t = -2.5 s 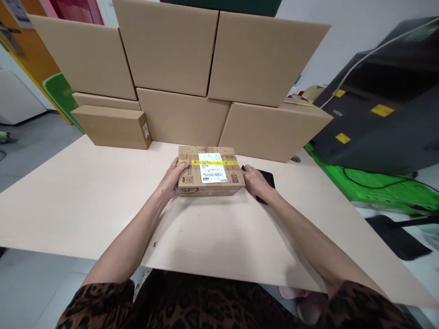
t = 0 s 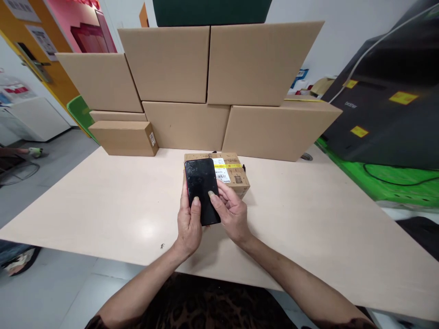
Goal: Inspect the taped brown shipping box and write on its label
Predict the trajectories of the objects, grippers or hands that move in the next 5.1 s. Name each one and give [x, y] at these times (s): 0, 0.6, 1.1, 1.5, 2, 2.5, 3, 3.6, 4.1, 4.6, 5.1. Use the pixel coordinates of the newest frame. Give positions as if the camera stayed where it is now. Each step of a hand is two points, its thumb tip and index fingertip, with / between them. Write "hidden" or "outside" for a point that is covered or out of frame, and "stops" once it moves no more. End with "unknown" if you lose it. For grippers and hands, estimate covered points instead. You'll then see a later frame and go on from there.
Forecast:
brown shipping box with yellow tape and label: [221, 174] [221, 174] [221, 174] [221, 174] [221, 174] [221, 174] [217, 174] [232, 164] [215, 173] [221, 171] [233, 168]
black smartphone with red edge: [203, 191] [202, 188] [207, 188] [243, 187] [270, 187] [271, 183] stops
left hand: [197, 196]/[187, 176] [191, 195]/[183, 177] [192, 197]/[188, 176] [173, 182]/[169, 165] [170, 177]/[167, 165] [168, 177]/[166, 169] [193, 176]/[193, 168] [200, 179]/[194, 151] [177, 159]/[189, 160] [183, 188]/[187, 156] [182, 187]/[195, 160]
right hand: [210, 195]/[210, 178] [209, 199]/[210, 177] [215, 212]/[215, 217] unknown

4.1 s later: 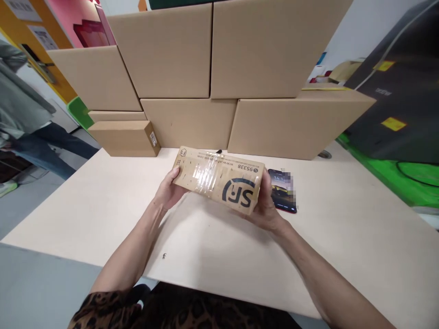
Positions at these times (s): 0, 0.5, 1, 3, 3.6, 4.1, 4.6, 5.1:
brown shipping box with yellow tape and label: [219, 180] [227, 179] [241, 175] [242, 192] [243, 181] [248, 174] [218, 198] [235, 179]
left hand: [178, 163]/[191, 162] [184, 198]/[188, 160] [183, 196]/[197, 163] [212, 225]/[183, 167] [216, 215]/[228, 221] [222, 244]/[212, 192] [160, 165]/[170, 150] [199, 207]/[201, 185]
right hand: [234, 208]/[249, 163] [278, 177]/[247, 174] [282, 174]/[264, 170] [290, 183]/[262, 169] [274, 167]/[254, 167] [260, 176]/[249, 174] [236, 207]/[225, 176] unknown

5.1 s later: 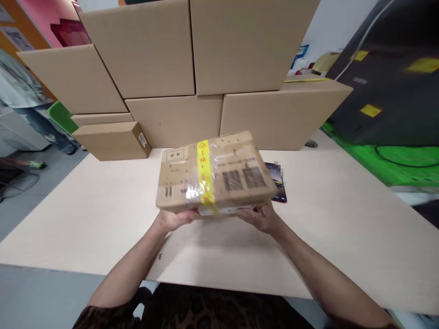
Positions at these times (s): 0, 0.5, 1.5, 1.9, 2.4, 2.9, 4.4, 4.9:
brown shipping box with yellow tape and label: [214, 175] [228, 190] [204, 186] [201, 184] [207, 178] [204, 183] [194, 183] [209, 176]

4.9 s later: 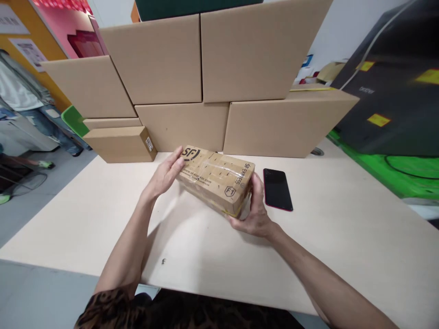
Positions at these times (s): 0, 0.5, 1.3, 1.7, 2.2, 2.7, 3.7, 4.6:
brown shipping box with yellow tape and label: [215, 181] [226, 179] [234, 184] [228, 190] [226, 188] [215, 186] [237, 187] [228, 178]
left hand: [186, 160]/[186, 147] [176, 162]/[199, 153] [200, 166]/[198, 155] [193, 160]/[195, 156] [258, 242]/[254, 182] [248, 222]/[251, 186] [209, 175]/[205, 158] [207, 171]/[201, 162]
right hand: [226, 213]/[252, 174] [255, 189]/[259, 166] [278, 189]/[277, 157] [231, 224]/[277, 181] [235, 221]/[278, 176] [231, 216]/[263, 171] [264, 170]/[268, 155] [243, 185]/[252, 158]

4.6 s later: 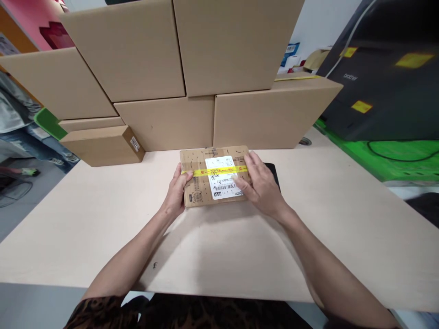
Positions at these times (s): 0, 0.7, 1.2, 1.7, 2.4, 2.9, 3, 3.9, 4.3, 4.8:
brown shipping box with yellow tape and label: [217, 175] [221, 178] [221, 181] [219, 183] [220, 178] [225, 177] [222, 174] [216, 175] [233, 182] [207, 171]
left hand: [194, 170]/[190, 160] [179, 180]/[187, 151] [201, 179]/[197, 174] [201, 181]/[180, 152] [179, 159]/[182, 157] [200, 181]/[186, 150] [195, 169]/[185, 147] [196, 189]/[175, 147] [217, 214]/[182, 149] [164, 169]/[156, 142]
right hand: [232, 181]/[240, 153] [247, 168]/[234, 166] [260, 161]/[241, 154] [245, 171]/[246, 162] [237, 180]/[248, 148] [256, 163]/[259, 147] [260, 161]/[261, 144] [235, 185]/[236, 166] [213, 212]/[205, 186] [237, 188]/[248, 147]

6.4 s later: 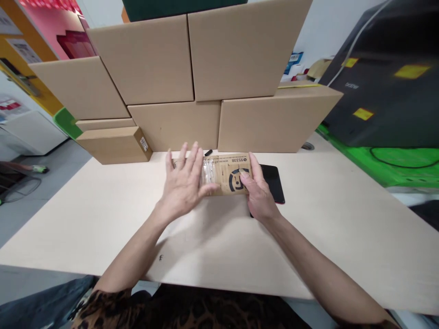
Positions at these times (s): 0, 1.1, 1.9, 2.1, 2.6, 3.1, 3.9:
brown shipping box with yellow tape and label: [213, 175] [206, 160] [209, 159] [212, 160] [217, 169] [204, 164] [209, 167]
black marker pen: [250, 215] [250, 215] [250, 215] [250, 215] [250, 215] [247, 200] [275, 200]
left hand: [218, 187]/[205, 150] [223, 168]/[229, 164] [188, 167]/[185, 152] [192, 169]/[186, 150] [194, 171]/[192, 159] [187, 165]/[180, 162] [186, 166]/[185, 166]
right hand: [242, 171]/[250, 149] [234, 174]/[234, 157] [228, 180]/[232, 160] [234, 176]/[235, 161] [246, 167]/[241, 163] [249, 192]/[240, 195] [254, 191]/[252, 187]

